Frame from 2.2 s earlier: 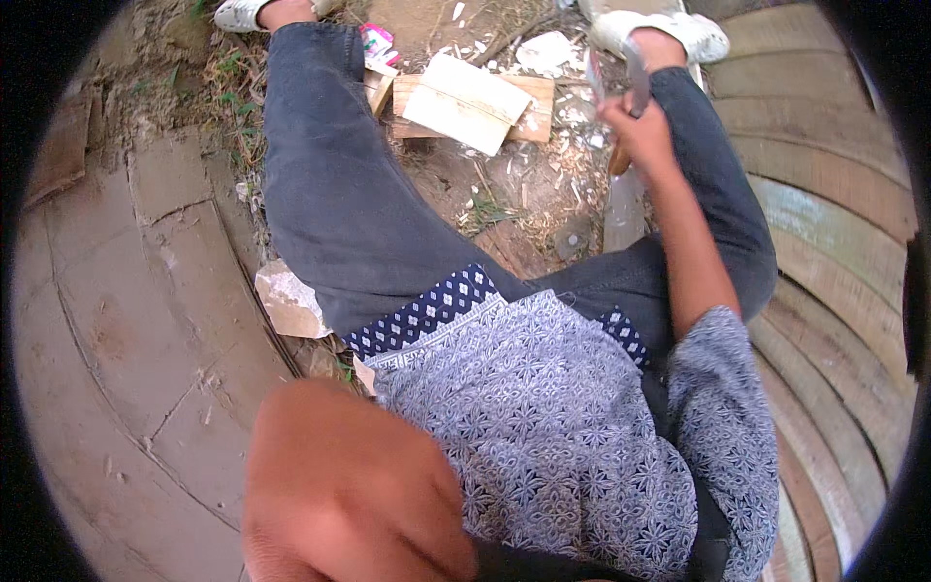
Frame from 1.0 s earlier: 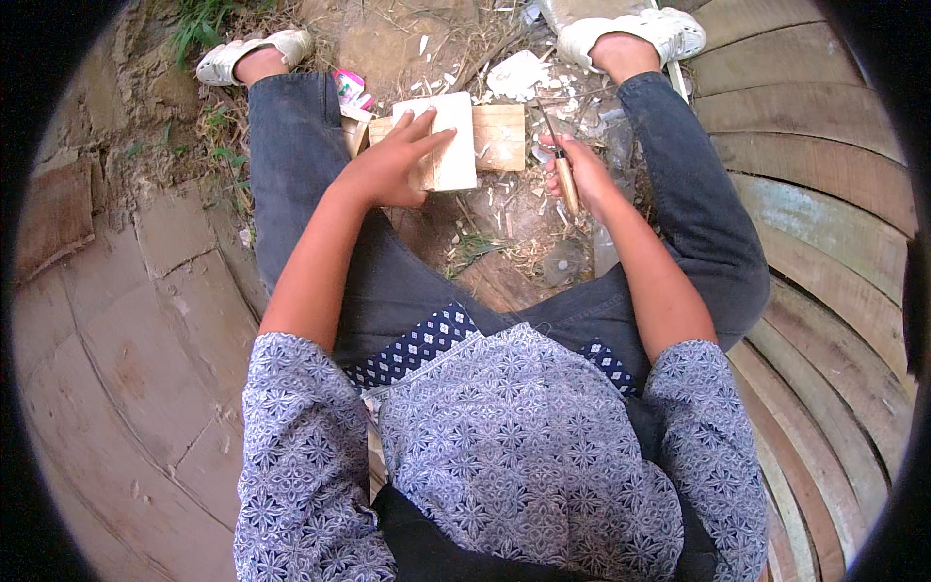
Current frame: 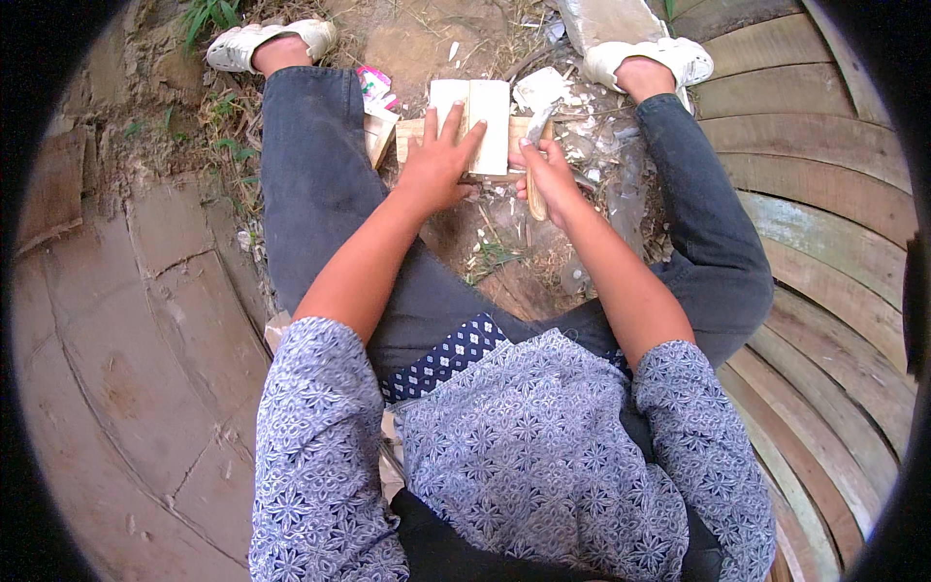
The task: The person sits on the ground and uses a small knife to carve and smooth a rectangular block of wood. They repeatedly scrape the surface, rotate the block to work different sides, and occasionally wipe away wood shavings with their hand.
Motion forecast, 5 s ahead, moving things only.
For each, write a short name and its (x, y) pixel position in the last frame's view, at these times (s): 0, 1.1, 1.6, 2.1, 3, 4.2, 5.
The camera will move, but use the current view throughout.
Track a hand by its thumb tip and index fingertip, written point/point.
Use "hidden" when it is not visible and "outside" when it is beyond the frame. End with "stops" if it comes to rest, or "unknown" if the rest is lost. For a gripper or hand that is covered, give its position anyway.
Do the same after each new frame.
pale rectangular wood block: (471, 125) (464, 167) (468, 176) (456, 168) (472, 169) (468, 169) (475, 172)
curved knife with wooden handle: (532, 157) (543, 193) (532, 186) (516, 180) (536, 177) (536, 168) (552, 155)
left hand: (468, 185)/(483, 123) (479, 204)/(463, 162) (473, 207)/(461, 167) (469, 206)/(454, 170) (458, 198)/(461, 142) (476, 177)/(462, 133) (479, 182)/(466, 134)
right hand: (519, 139)/(529, 142) (544, 202)/(534, 184) (538, 199)/(532, 186) (521, 192)/(517, 179) (543, 183)/(530, 172) (514, 179)/(517, 176) (535, 156)/(532, 170)

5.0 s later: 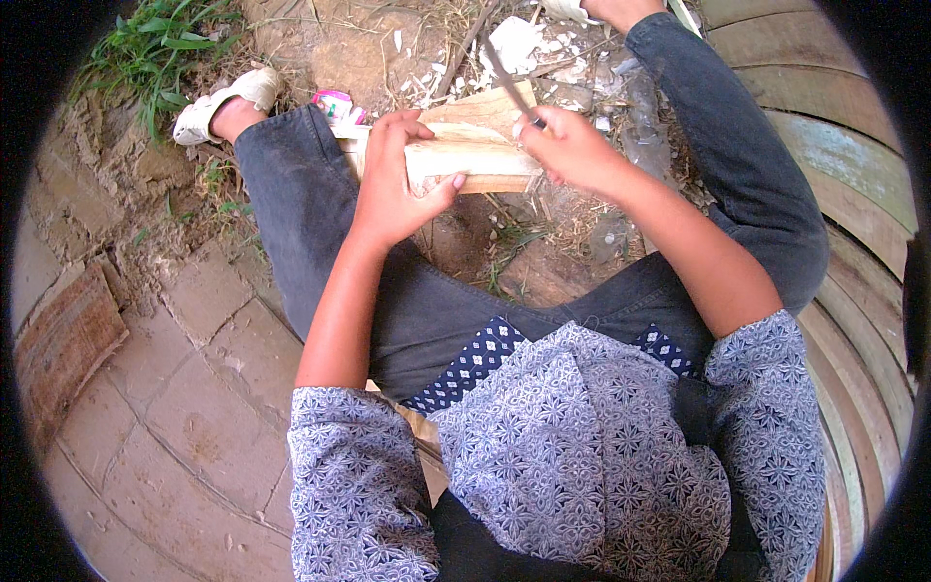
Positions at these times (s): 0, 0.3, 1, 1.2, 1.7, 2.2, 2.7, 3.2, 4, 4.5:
pale rectangular wood block: (465, 159) (447, 148) (438, 144) (441, 143) (442, 145) (439, 167) (445, 168) stops
curved knife with wooden handle: (535, 121) (560, 88) (519, 171) (518, 177) (506, 156) (535, 170) (543, 183) (517, 168) (520, 166) (515, 156)
left hand: (458, 179)/(427, 133) (459, 192)/(429, 142) (446, 150)/(416, 134) (449, 148)/(416, 132) (450, 148)/(416, 129) (483, 219)/(426, 164) (492, 216)/(437, 174) (490, 212)/(433, 162) (493, 206)/(437, 149) (496, 202)/(437, 143)
right hand: (514, 130)/(520, 142) (543, 94)/(545, 115) (521, 184)/(514, 173) (517, 183)/(511, 174) (509, 163)/(508, 154) (537, 178)/(524, 159) (549, 196)/(529, 177) (524, 182)/(511, 166) (523, 179)/(511, 160) (520, 174)/(510, 156)

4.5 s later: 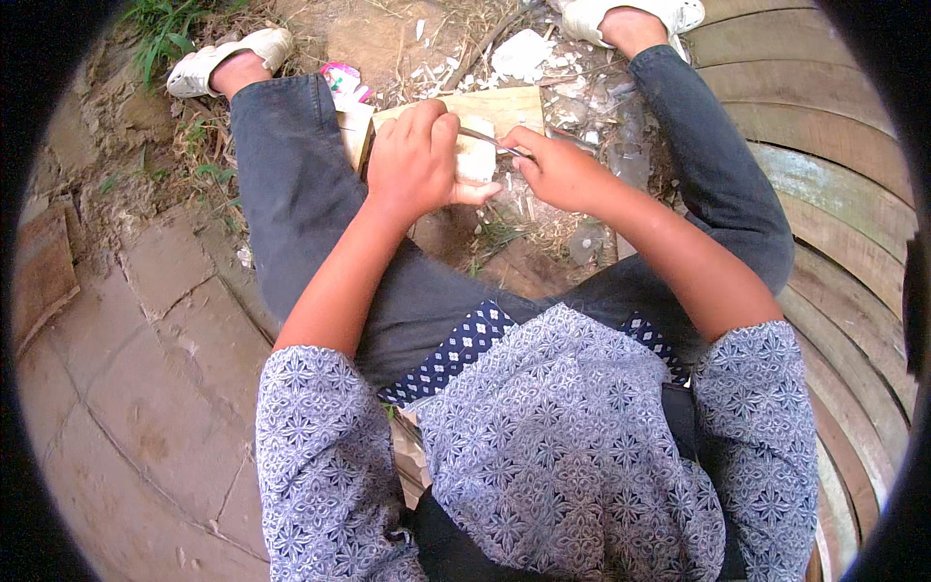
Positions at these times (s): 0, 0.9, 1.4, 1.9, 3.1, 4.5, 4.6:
curved knife with wooden handle: (515, 151) (519, 149) (506, 142) (525, 169) (503, 136) (552, 98) (536, 109)
left hand: (496, 190)/(450, 124) (496, 177)/(446, 115) (497, 184)/(448, 119) (493, 182)/(444, 116) (487, 172)/(435, 109) (483, 190)/(435, 153) (484, 188)/(436, 151)
right hand: (518, 167)/(509, 152) (521, 159)/(514, 148) (507, 153)/(502, 143) (525, 175)/(518, 161) (505, 148)/(503, 138) (524, 96)/(528, 91) (508, 110)/(511, 102)

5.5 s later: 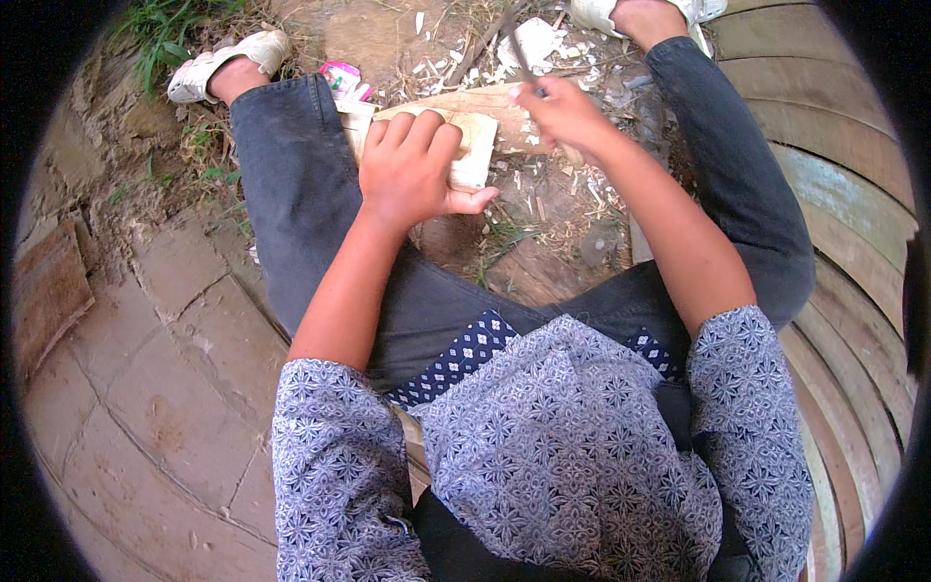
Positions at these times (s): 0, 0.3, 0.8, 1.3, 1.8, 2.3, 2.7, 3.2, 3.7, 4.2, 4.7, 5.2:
pale rectangular wood block: (454, 147) (452, 144) (418, 155) (434, 145) (438, 147) (431, 146) (426, 150) (429, 147) (431, 144) (429, 148) (435, 139) (441, 139)
curved knife with wooden handle: (535, 89) (599, 151) (595, 183) stops
small folded piece of sandpaper: (580, 136) (580, 136) (576, 130) (591, 114) (493, 152) (478, 155) (485, 147) (465, 172) (491, 139) (468, 163) (506, 109) (500, 137)
left hand: (495, 188)/(447, 147) (490, 174)/(439, 106) (450, 199)/(356, 133) (390, 151)/(373, 138) (415, 129)/(381, 119) (383, 129)/(390, 121) (384, 131)/(391, 121) (385, 130)/(398, 120) (384, 128)/(401, 119) (384, 131)/(399, 120) (392, 126)/(400, 115) (401, 121)/(402, 110)
right hand: (507, 100)/(520, 116) (576, 157)/(587, 167) (583, 147)/(591, 127) (589, 130)/(583, 115) (508, 168)/(495, 139) (493, 170)/(479, 135) (492, 171)/(473, 138) (480, 180)/(467, 145) (494, 150)/(480, 131) (478, 175)/(464, 153) (517, 117)/(494, 113) (497, 160)/(494, 128)

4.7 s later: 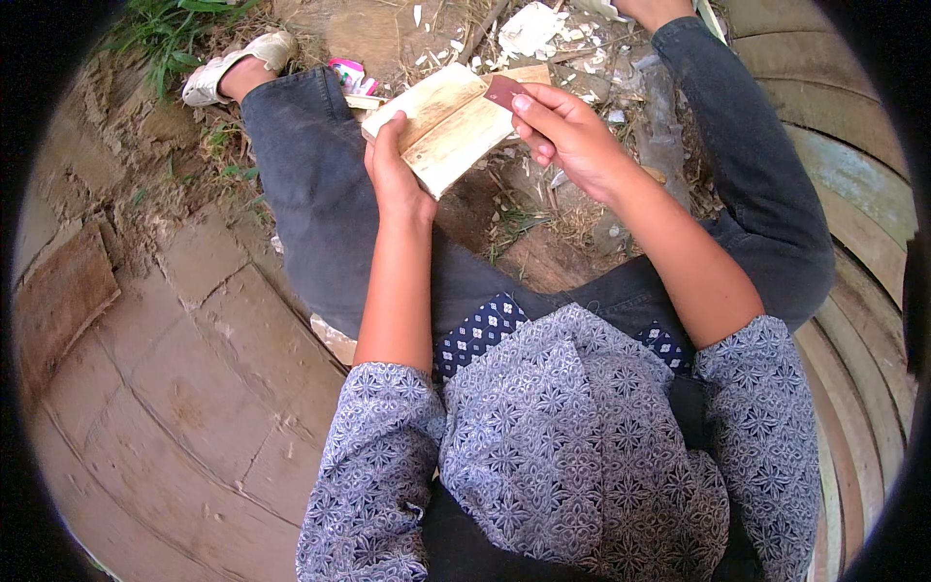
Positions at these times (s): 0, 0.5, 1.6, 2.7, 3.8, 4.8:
small folded piece of sandpaper: (505, 93) (505, 121) (544, 98) (548, 178) (484, 170) (500, 192)
left hand: (398, 116)/(407, 105) (408, 110)/(409, 99) (387, 117)/(409, 104) (413, 122)/(401, 107) (420, 65)/(405, 65) (421, 68)/(413, 68)
right hand: (517, 101)/(496, 98) (505, 144)/(502, 114) (546, 110)/(540, 101) (564, 184)/(543, 161) (493, 188)/(479, 147) (472, 192)/(492, 142)

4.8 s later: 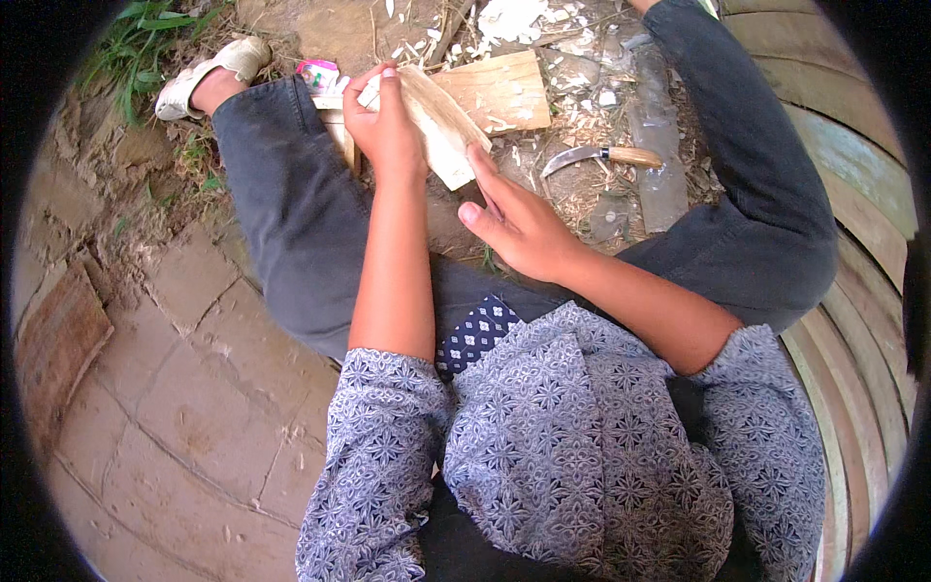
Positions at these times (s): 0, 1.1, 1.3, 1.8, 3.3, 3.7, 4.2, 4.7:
pale rectangular wood block: (436, 127) (412, 117) (412, 114) (412, 125) (435, 140) (404, 123) (392, 124) (377, 126)
left hand: (393, 68)/(385, 67) (350, 94)/(364, 84) (353, 89)/(370, 79) (343, 95)/(357, 83) (329, 94)/(392, 76) (351, 98)/(370, 83) (338, 107)/(363, 89) (315, 122)/(356, 96)
right hand: (457, 202)/(476, 142) (384, 186)/(403, 116) (391, 184)/(410, 105) (371, 160)/(383, 96) (438, 105)/(438, 101) (428, 115)/(425, 104) (419, 122)/(421, 94) (400, 133)/(388, 99)

